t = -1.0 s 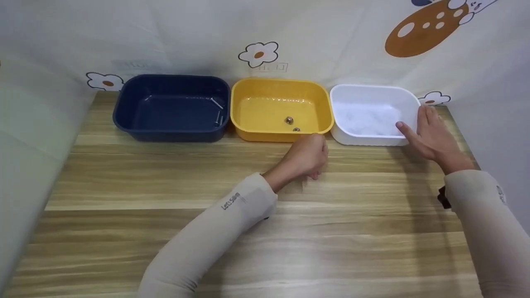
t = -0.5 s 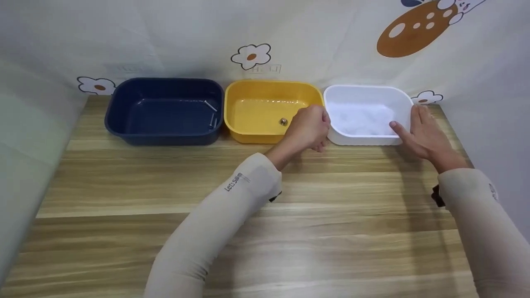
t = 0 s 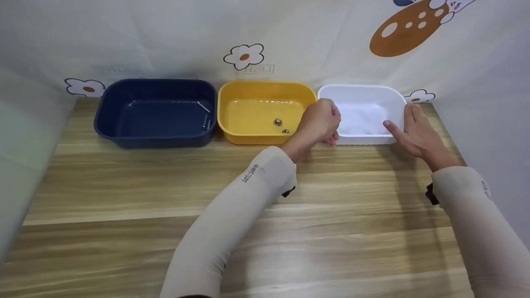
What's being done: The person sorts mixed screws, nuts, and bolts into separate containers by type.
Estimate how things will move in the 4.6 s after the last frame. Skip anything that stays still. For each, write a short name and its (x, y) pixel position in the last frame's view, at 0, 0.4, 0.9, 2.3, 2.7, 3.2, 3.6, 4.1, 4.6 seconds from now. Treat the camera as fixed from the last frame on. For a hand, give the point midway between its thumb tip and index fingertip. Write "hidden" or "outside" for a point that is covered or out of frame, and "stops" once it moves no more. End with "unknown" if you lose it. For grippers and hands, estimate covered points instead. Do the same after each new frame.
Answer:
small metal washer: hidden hidden hidden hidden hidden hidden (282, 163) (282, 164) (297, 159)
left hand: (334, 122) (341, 119) (337, 120) (319, 145) (296, 163) (276, 166) (275, 166) (276, 167) (292, 163)

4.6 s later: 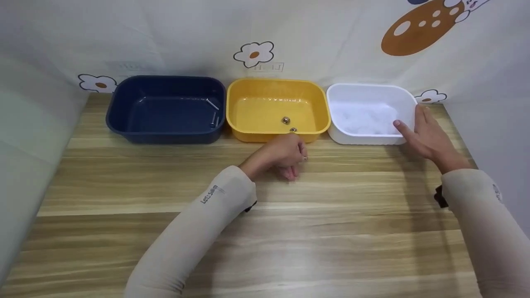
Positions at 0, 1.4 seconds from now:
small metal washer: (305, 158) (351, 116)
left hand: (300, 161) (348, 124)

